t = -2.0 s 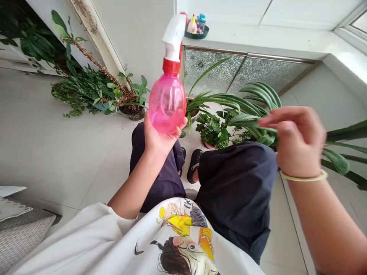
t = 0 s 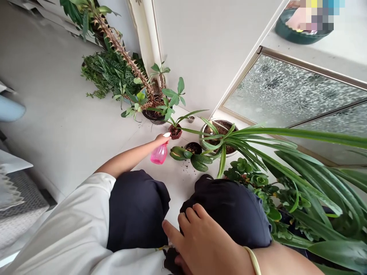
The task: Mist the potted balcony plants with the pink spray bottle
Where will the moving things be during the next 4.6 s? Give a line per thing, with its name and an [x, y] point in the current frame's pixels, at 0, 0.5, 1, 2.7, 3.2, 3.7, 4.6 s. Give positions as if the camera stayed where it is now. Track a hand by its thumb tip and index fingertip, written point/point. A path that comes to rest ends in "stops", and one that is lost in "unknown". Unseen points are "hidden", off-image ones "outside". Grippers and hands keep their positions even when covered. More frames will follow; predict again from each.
pink spray bottle: [161, 150] [160, 151] [162, 147] hidden hidden hidden [156, 139]
right hand: [169, 257]/[165, 221] [163, 262]/[161, 223] [157, 263]/[154, 226] [156, 257]/[151, 224] [158, 246]/[151, 221] [158, 248]/[152, 224] [156, 269]/[152, 230]

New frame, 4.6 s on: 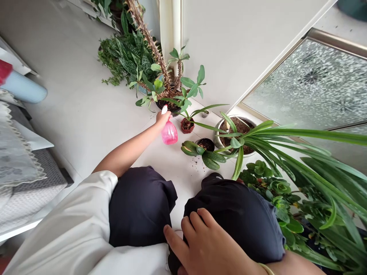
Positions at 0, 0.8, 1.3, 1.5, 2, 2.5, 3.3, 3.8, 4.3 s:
pink spray bottle: [169, 131] [168, 125] [171, 124] [171, 123] [168, 130] [136, 128] [132, 116] [156, 117] hidden
left hand: [170, 115]/[171, 114] [168, 107]/[167, 108] [170, 107]/[169, 107] [171, 106]/[169, 106] [173, 113]/[172, 116] [137, 111]/[138, 109] [132, 96]/[132, 94] [162, 90]/[162, 94] unknown
right hand: [170, 265]/[166, 224] [172, 245]/[164, 229] [174, 238]/[166, 223] [174, 235]/[167, 220] [174, 235]/[168, 219] [175, 245]/[171, 212] [169, 252]/[170, 222] [169, 246]/[166, 219] [175, 231]/[167, 222]

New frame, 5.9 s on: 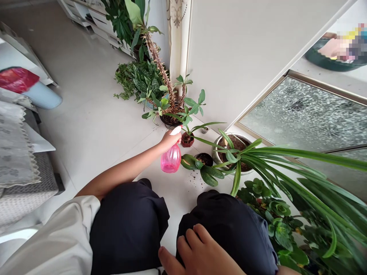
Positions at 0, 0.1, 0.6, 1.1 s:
pink spray bottle: [171, 155] [171, 154] [167, 167] [149, 157]
left hand: [181, 137]/[180, 140] [179, 137]/[179, 140] [179, 153]/[179, 153] [157, 138]/[155, 138]
right hand: [169, 263]/[161, 245] [169, 262]/[161, 246] [169, 262]/[158, 244] [166, 267]/[160, 236]

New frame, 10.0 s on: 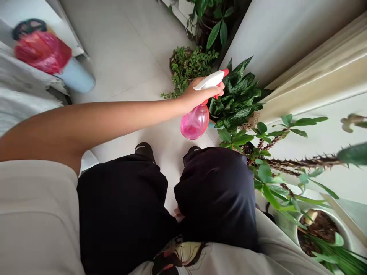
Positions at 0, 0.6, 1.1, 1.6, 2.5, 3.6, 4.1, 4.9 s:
pink spray bottle: [197, 116] [212, 113] [213, 94] [226, 83] [246, 125] [245, 126] [251, 121] [239, 109]
left hand: [218, 92]/[222, 91] [241, 91]/[241, 95] [249, 66]/[250, 71] [313, 51]/[295, 53] unknown

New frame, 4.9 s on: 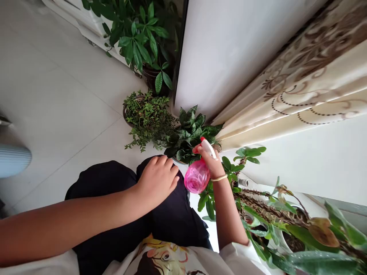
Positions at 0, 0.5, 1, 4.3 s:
pink spray bottle: [198, 172] [204, 202] [206, 223] [151, 132]
left hand: [176, 175]/[174, 176] [159, 164]/[157, 163] [156, 159]/[151, 155] [166, 179]/[166, 177]
right hand: [197, 147]/[195, 151] [207, 172]/[205, 177] [204, 190]/[201, 193] [141, 101]/[144, 106]

